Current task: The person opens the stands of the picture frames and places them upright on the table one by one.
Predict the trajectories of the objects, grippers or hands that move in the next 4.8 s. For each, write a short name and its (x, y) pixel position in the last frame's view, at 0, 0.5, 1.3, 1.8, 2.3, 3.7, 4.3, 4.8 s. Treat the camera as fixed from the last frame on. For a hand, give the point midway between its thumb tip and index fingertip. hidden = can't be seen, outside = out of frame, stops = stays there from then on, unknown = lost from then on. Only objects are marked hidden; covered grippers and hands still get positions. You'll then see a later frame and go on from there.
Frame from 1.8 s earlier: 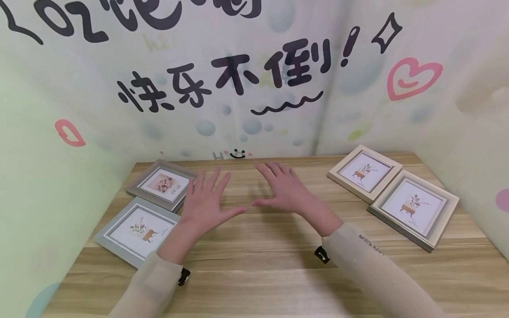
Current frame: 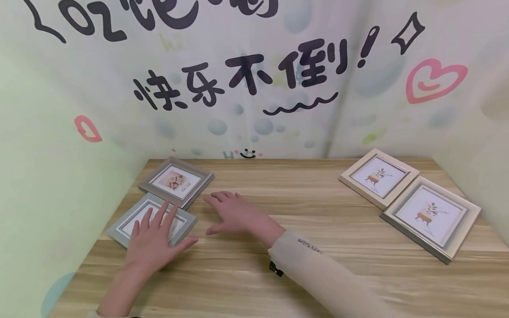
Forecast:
light gray picture frame with plant print: (152, 226) (152, 226) (151, 228) (151, 228) (148, 231) (147, 230) (156, 200) (187, 170)
left hand: (186, 221) (176, 226) (145, 252) (140, 256) (130, 260) (127, 259) (134, 231) (165, 197)
right hand: (204, 214) (188, 219) (182, 223) (181, 222) (181, 221) (188, 227) (199, 205) (227, 182)

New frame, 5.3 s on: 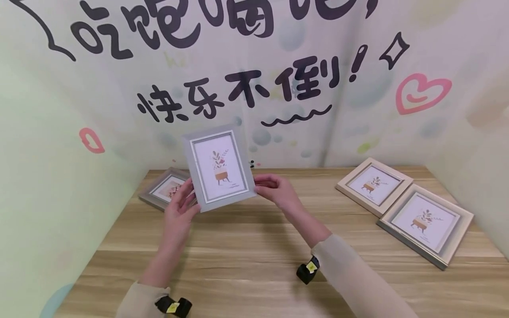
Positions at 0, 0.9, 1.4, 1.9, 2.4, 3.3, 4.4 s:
light gray picture frame with plant print: (219, 168) (249, 167) (257, 172) (259, 178) (260, 183) (255, 193) (251, 197)
left hand: (196, 191) (226, 185) (234, 188) (236, 190) (235, 194) (231, 190) (247, 180)
right hand: (253, 183) (277, 188) (284, 193) (283, 201) (281, 205) (269, 215) (260, 222)

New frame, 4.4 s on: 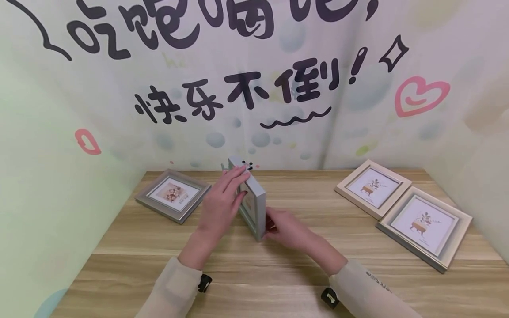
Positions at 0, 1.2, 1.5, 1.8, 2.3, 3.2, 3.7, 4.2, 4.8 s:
right hand: (259, 224) (251, 193) (245, 194) (248, 195) (252, 197) (253, 197) (254, 197) (261, 211) (253, 235)

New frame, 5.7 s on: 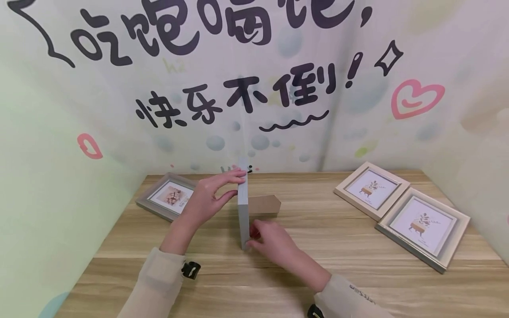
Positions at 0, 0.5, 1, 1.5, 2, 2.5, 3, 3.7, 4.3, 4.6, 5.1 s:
light gray picture frame with plant print: (243, 206) (247, 205) (247, 205) (250, 204) (252, 203) (253, 200) (261, 195) (271, 173) (275, 171) stops
left hand: (241, 187) (231, 172) (240, 187) (238, 194) (236, 196) (234, 197) (237, 200) (253, 187) stops
right hand: (248, 239) (247, 237) (247, 236) (261, 232) (269, 231) (274, 234) (273, 220) (291, 186) stops

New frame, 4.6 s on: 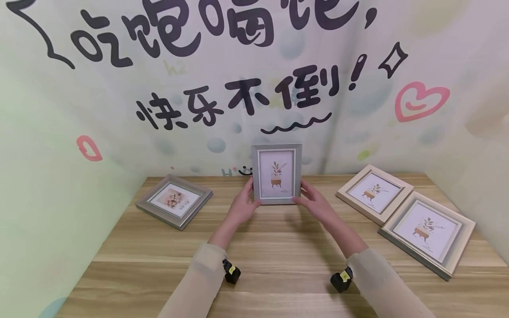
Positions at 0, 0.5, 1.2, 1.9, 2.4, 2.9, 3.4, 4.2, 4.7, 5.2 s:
left hand: (256, 187) (257, 190) (253, 195) (233, 201) (207, 203) (185, 209) (175, 215) (163, 225) (154, 228) (154, 227)
right hand: (295, 187) (295, 190) (296, 195) (282, 206) (252, 208) (224, 203) (214, 192) (206, 205) (208, 211) (207, 211)

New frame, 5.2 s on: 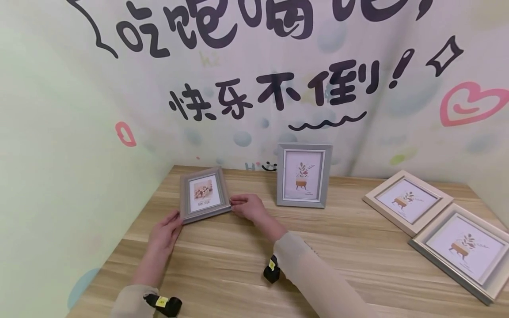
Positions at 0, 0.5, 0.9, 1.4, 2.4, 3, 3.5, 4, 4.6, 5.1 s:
dark gray picture frame with pink flower print: (204, 194) (206, 196) (207, 187) (213, 179) (246, 193) (254, 202) (253, 203) (252, 205) (251, 213) (254, 213)
left hand: (179, 214) (182, 215) (185, 212) (194, 206) (223, 205) (230, 203) (251, 187) (256, 192) (247, 194) (242, 195)
right hand: (230, 204) (232, 203) (234, 204) (243, 200) (268, 222) (272, 232) (271, 233) (269, 234) (267, 235) (252, 198)

